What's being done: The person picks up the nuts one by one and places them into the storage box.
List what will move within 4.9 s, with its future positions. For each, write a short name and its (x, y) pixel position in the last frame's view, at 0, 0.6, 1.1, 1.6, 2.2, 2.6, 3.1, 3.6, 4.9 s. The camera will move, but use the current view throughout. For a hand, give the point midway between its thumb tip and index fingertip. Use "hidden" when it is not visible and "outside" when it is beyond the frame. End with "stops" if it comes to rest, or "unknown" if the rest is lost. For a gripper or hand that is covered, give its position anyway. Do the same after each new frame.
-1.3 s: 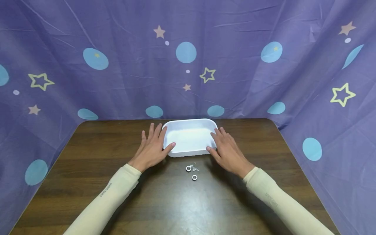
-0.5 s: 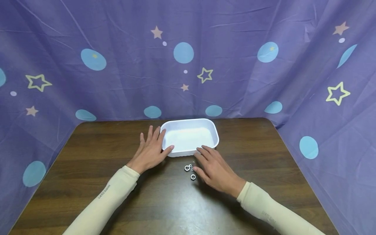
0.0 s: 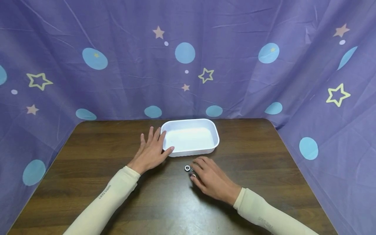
large silver hex nut: (193, 176) hidden hidden hidden (199, 152) (202, 144) (204, 136) (202, 132) hidden
right hand: (186, 171) (188, 178) (189, 180) (191, 168) (193, 152) (195, 144) (199, 135) (197, 132) (193, 135)

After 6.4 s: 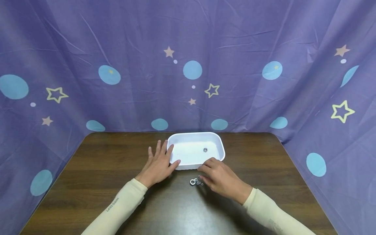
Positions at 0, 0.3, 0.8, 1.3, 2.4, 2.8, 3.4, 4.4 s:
right hand: (195, 175) (197, 180) (196, 184) (196, 184) (189, 191) (191, 177) (191, 160) (195, 138)

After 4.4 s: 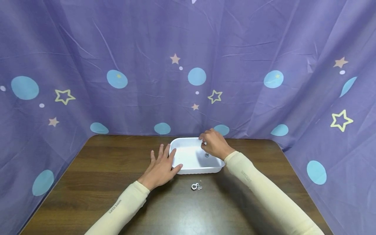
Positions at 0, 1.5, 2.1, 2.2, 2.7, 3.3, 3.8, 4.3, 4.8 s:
right hand: (198, 142) (197, 158) (198, 155) (198, 155) (196, 158) (194, 162) (192, 170) (193, 181) (193, 187)

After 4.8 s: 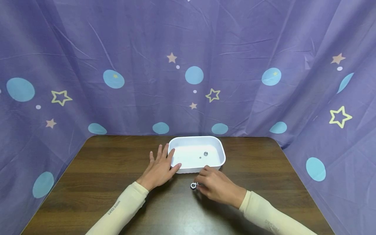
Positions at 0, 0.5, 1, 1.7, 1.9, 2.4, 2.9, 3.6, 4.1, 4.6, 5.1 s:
right hand: (192, 186) (194, 188) (195, 187) (194, 186) (193, 185) (194, 188) (192, 194) (193, 181) (197, 165) (199, 159) (201, 156)

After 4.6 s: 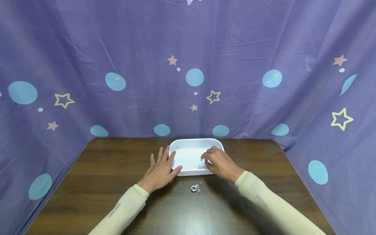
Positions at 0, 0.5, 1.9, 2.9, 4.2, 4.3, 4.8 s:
right hand: (200, 161) (202, 159) (205, 157) (203, 163) (194, 184) stops

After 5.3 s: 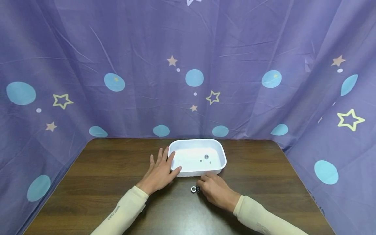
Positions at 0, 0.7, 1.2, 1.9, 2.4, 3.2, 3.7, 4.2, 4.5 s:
right hand: (197, 187) (194, 188) (195, 180) (195, 164) (196, 157) (197, 150) (195, 154) stops

